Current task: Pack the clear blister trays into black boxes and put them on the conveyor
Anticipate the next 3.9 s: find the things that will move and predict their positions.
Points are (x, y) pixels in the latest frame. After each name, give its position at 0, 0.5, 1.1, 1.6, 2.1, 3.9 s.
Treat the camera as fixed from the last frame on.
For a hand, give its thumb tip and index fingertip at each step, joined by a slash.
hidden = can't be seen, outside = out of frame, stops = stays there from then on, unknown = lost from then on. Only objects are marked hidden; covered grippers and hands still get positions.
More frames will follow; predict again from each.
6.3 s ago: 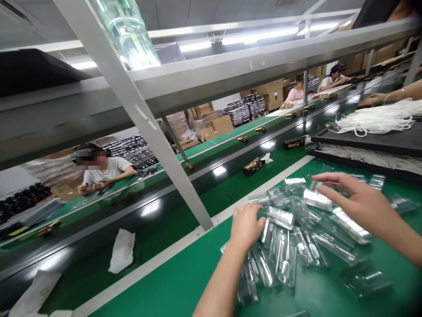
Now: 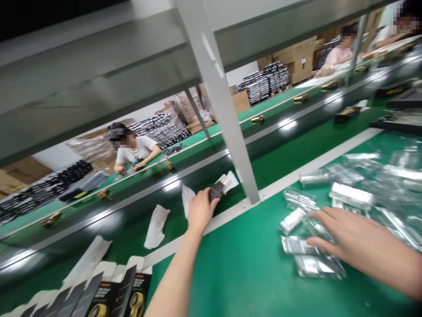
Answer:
white wrapped product: (228, 182) (326, 164) stops
white wrapped product: (188, 199) (201, 198) (228, 266) outside (281, 305) outside
clear blister tray: hidden hidden (266, 248) (268, 316) (279, 276) (318, 314)
black product box: (214, 193) (228, 196) stops
left hand: (219, 199)/(213, 191) (199, 190)/(196, 193) (226, 240)/(229, 237) (258, 300)/(259, 282) (192, 299)/(183, 281) outside

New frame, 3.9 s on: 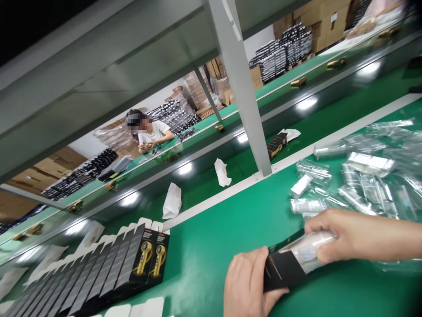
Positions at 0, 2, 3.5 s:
white wrapped product: (313, 250) (222, 168) (222, 168)
white wrapped product: (222, 173) (254, 205) (296, 223)
clear blister tray: hidden (261, 209) (302, 221)
black product box: (284, 267) (204, 182) (204, 182)
left hand: (291, 293)/(267, 252) (238, 197)/(257, 190) (261, 261)/(242, 233)
right hand: (324, 259)/(317, 256) (266, 214)/(259, 206) (303, 217)/(288, 218)

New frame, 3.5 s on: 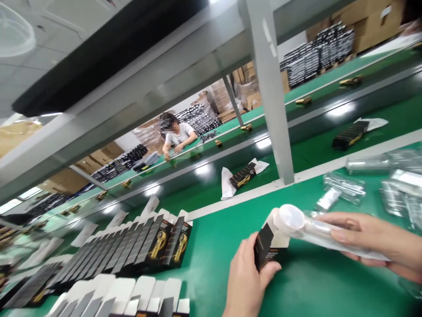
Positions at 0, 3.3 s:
white wrapped product: (320, 232) (235, 175)
white wrapped product: (228, 183) (275, 239)
black product box: (266, 244) (217, 186)
left hand: (278, 264)/(259, 235) (269, 224)/(263, 217)
right hand: (327, 228)/(310, 227) (375, 211)/(379, 216)

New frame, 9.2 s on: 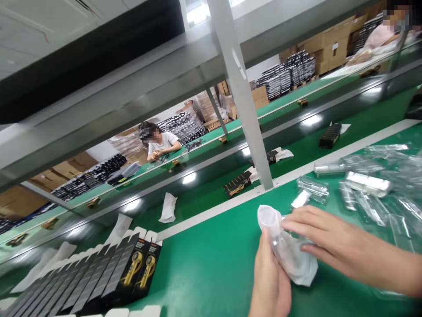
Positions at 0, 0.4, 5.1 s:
white wrapped product: (287, 247) (316, 276) hidden
white wrapped product: (168, 208) (168, 208) (248, 233)
clear blister tray: (286, 244) (304, 267) hidden
left hand: (265, 228)/(276, 218) (276, 237)/(308, 235) (250, 235)/(254, 223)
right hand: (303, 243)/(277, 230) (311, 260)/(287, 266) (280, 260)/(261, 260)

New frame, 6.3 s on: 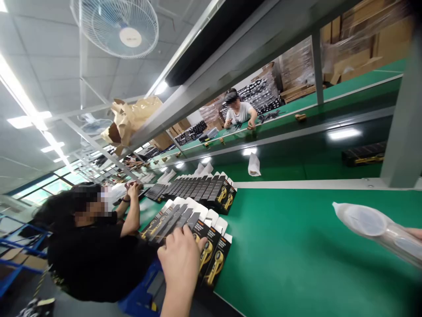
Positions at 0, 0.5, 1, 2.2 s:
white wrapped product: hidden (403, 245) (419, 260) (346, 152)
clear blister tray: hidden (415, 251) outside hidden
black product box: (188, 231) (305, 241) (330, 245) (322, 154)
left hand: (196, 233)/(185, 231) (310, 259)/(289, 231) (351, 265)/(318, 232) (329, 155)/(318, 147)

